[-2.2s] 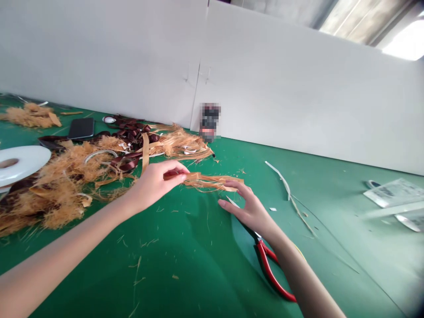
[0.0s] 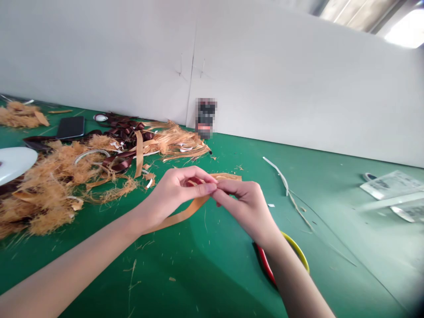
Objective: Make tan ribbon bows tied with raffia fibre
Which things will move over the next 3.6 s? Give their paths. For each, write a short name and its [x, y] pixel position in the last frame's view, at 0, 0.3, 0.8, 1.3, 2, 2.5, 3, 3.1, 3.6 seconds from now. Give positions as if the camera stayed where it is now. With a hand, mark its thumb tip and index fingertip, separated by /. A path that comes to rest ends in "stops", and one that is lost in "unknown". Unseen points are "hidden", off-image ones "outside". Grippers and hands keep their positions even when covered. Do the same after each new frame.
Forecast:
tan ribbon strip: [184, 215] [182, 205] [194, 184] [181, 180] [176, 179] [177, 185] [185, 194] [184, 196] [179, 195]
left hand: [217, 185]/[216, 187] [207, 154]/[203, 163] [181, 119]/[173, 132] [206, 143]/[201, 155] [205, 151]/[198, 155] [211, 153]/[204, 152] [212, 164]/[206, 150] stops
right hand: [211, 188]/[216, 208] [214, 170]/[212, 185] [221, 148]/[219, 160] [209, 151]/[208, 172] [210, 149]/[206, 153] [213, 148]/[208, 148] [221, 150]/[225, 134] [230, 141]/[236, 128] [210, 145]/[213, 153]

